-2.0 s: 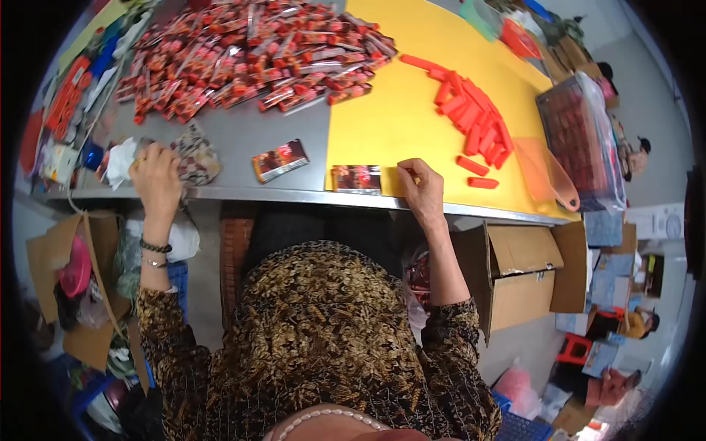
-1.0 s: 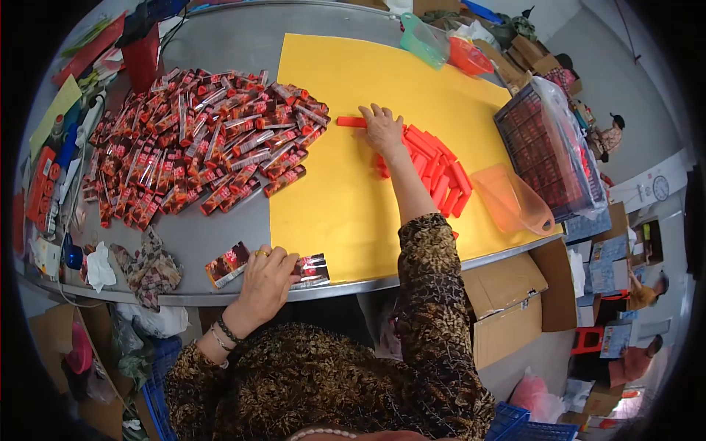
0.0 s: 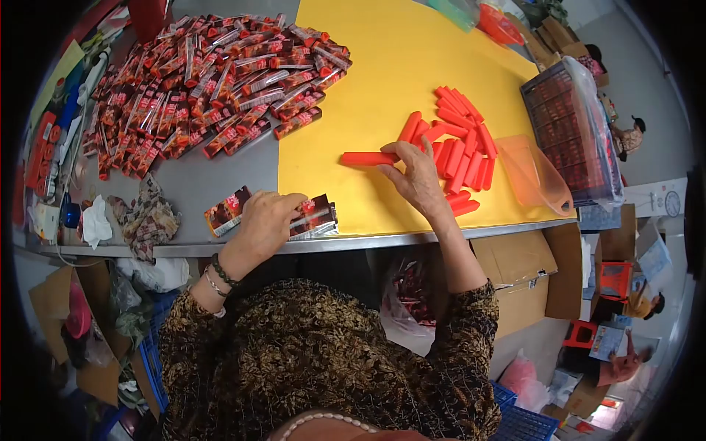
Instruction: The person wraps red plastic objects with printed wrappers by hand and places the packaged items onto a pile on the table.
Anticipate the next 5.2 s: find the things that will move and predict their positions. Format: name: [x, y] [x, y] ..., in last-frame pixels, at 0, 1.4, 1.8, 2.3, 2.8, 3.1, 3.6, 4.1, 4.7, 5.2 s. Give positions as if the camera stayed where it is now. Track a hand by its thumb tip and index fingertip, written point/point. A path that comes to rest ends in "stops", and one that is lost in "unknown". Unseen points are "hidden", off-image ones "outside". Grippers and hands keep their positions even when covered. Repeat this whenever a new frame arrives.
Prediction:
red plastic tube: [368, 159] [347, 177] [341, 181] [334, 186] [330, 200] [328, 202] [311, 209] [308, 207] [305, 205] [300, 79]
printed wrapper sleeve: [308, 211] [300, 196] [300, 192] [301, 197] [299, 200] [309, 209] [314, 208] [313, 205] [311, 203] [307, 78]
left hand: [295, 214]/[297, 205] [296, 206]/[292, 205] [296, 202]/[291, 206] [303, 210]/[291, 206] [301, 210]/[291, 199] [307, 220]/[310, 203] [313, 217]/[318, 198] [311, 213]/[317, 196] [313, 208]/[317, 193] [307, 90]/[302, 60]
right hand: [381, 167]/[388, 152] [372, 184]/[376, 165] [373, 184]/[377, 170] [365, 194]/[370, 181] [358, 206]/[360, 194] [355, 197]/[356, 181] [328, 213]/[335, 193] [325, 209]/[332, 192] [326, 203]/[330, 191] [341, 201]/[345, 180]

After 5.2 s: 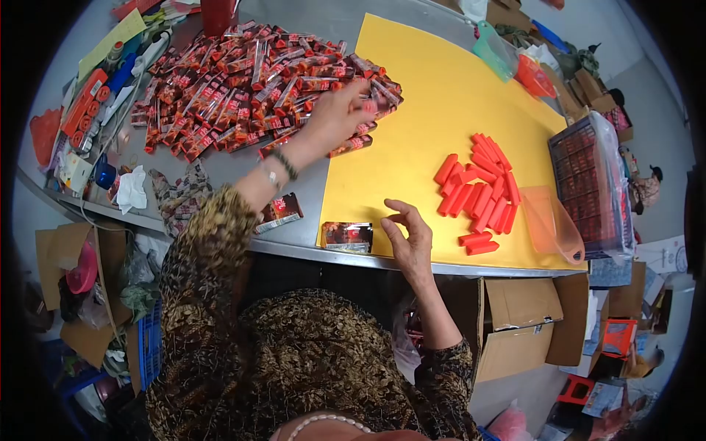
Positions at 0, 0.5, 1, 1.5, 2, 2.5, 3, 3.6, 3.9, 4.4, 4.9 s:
red plastic tube: [446, 169] [446, 169] [446, 169] [443, 169] [418, 173] [404, 192] [402, 208] [396, 222] [395, 220] [377, 214] [375, 216]
printed wrapper sleeve: [347, 236] [347, 236] [347, 236] [347, 236] [347, 236] [349, 231] [348, 202] [353, 213] [359, 223] stops
left hand: [370, 118]/[368, 90] [385, 376]/[427, 360] outside outside [347, 240]/[346, 222] [341, 229]/[341, 222] [346, 210]/[337, 205] [345, 217]/[350, 206] [364, 231]/[370, 215] stops
right hand: [383, 222]/[390, 204] [376, 227]/[377, 220] [410, 214]/[410, 208] [446, 167]/[457, 153] [422, 184]/[424, 163] [398, 205]/[402, 186] [397, 215]/[406, 202] [388, 230]/[393, 213] [381, 226]/[393, 211] [379, 224]/[393, 199] [376, 227]/[389, 204]

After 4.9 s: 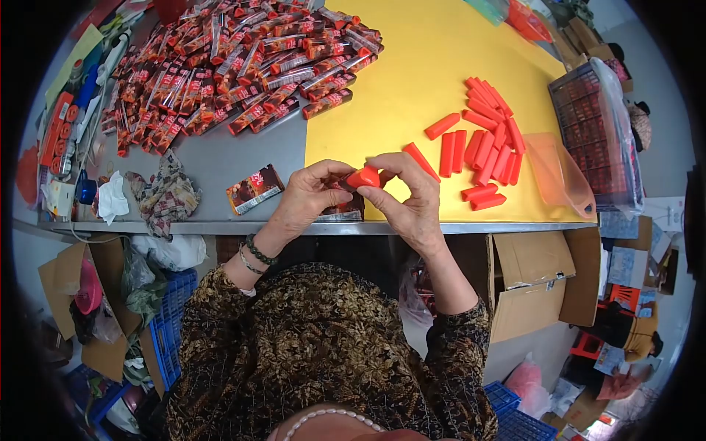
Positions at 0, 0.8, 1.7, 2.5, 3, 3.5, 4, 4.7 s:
red plastic tube: [420, 161] [420, 161] [420, 161] [420, 161] [418, 161] [409, 174] [404, 181] [396, 177]
printed wrapper sleeve: [337, 205] [337, 205] [337, 205] [337, 205] [337, 205] [335, 193] [350, 183] [345, 177]
left hand: [349, 197]/[354, 172] [354, 191]/[357, 164] [353, 188]/[357, 166] [353, 27]/outside [339, 200]/[335, 189] [339, 186]/[341, 178] [342, 183]/[339, 179] [347, 183]/[336, 180]
right hand: [361, 192]/[373, 164] [361, 189]/[371, 172] [368, 184]/[371, 168] [388, 186]/[390, 172] [416, 169]/[423, 151] [407, 173]/[415, 154] [394, 185]/[400, 160] [406, 185]/[424, 168]

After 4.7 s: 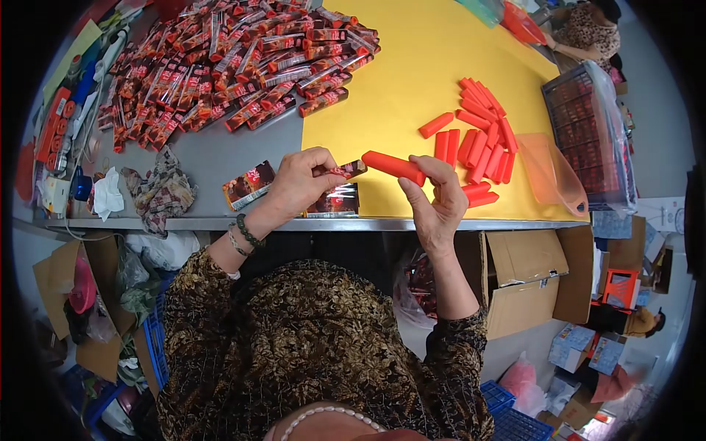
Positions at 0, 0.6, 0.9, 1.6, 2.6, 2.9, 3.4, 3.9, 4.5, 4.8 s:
red plastic tube: [394, 168] [387, 180] [371, 183] [365, 183] [357, 183] [355, 184] [369, 147] [347, 37] hidden hidden
printed wrapper sleeve: [342, 171] [351, 184] [356, 183] [354, 184] [357, 181] [352, 182] [364, 146] [342, 34] hidden hidden
left hand: [342, 180]/[331, 177] [358, 191]/[359, 181] [354, 193]/[360, 177] [352, 194]/[356, 178] [356, 190]/[357, 182] [357, 190]/[358, 183] [330, 191]/[323, 173] [332, 203]/[328, 194] [328, 191]/[326, 191] [327, 191]/[328, 186]
right hand: [401, 181]/[419, 164] [389, 188]/[403, 164] [372, 200]/[394, 160] [369, 196]/[381, 163] [370, 191]/[379, 172] [368, 191]/[376, 170] [388, 144]/[398, 128] [341, 58]/[349, 43] [448, 138]/[456, 123] [431, 130]/[430, 121]

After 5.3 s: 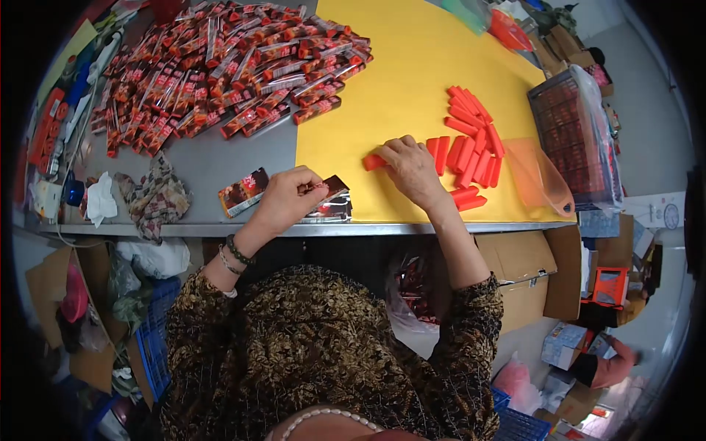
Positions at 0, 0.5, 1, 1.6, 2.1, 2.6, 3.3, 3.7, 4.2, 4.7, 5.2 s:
red plastic tube: [379, 160] [370, 174] [381, 179] [382, 165] [367, 176] [379, 181] [347, 181] [348, 176] [354, 178] [353, 182] [345, 180]
printed wrapper sleeve: [322, 191] [322, 188] [326, 193] [320, 177] [316, 177] [323, 185] [342, 182] stops
left hand: [324, 189]/[316, 191] [329, 190]/[322, 191] [327, 191]/[321, 193] [326, 183]/[316, 181] [327, 184]/[317, 180] [338, 197]/[339, 179] [350, 190]/[355, 172] stops
right hand: [389, 165]/[384, 156] [370, 185]/[370, 166] [376, 187]/[374, 163] [397, 183]/[403, 163] [386, 193]/[391, 177] [393, 191]/[398, 166] [359, 191]/[372, 168] [355, 189]/[366, 169] [359, 195]/[377, 163] [353, 200]/[363, 178] [353, 195]/[360, 176]

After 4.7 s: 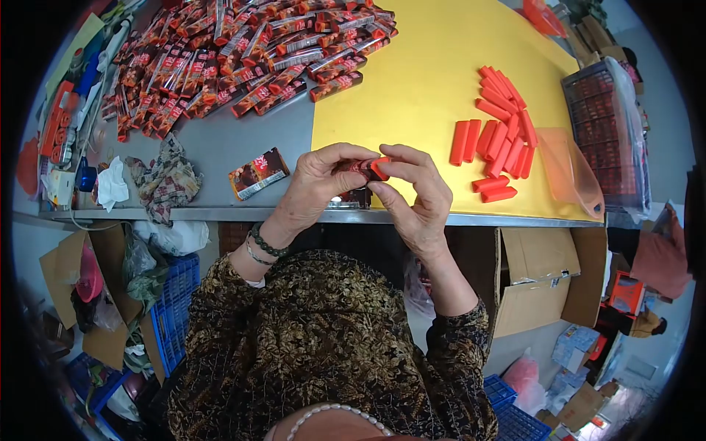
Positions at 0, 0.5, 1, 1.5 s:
red plastic tube: [371, 170] [363, 167] [337, 83] hidden
printed wrapper sleeve: [362, 170] [359, 167] [337, 83] hidden
left hand: [362, 179]/[373, 158] [363, 175]/[372, 156] [340, 89]/[344, 77] [333, 173]/[333, 149]
right hand: [372, 188]/[383, 164] [372, 182]/[380, 161] [398, 173]/[400, 165] [462, 163]/[467, 153]

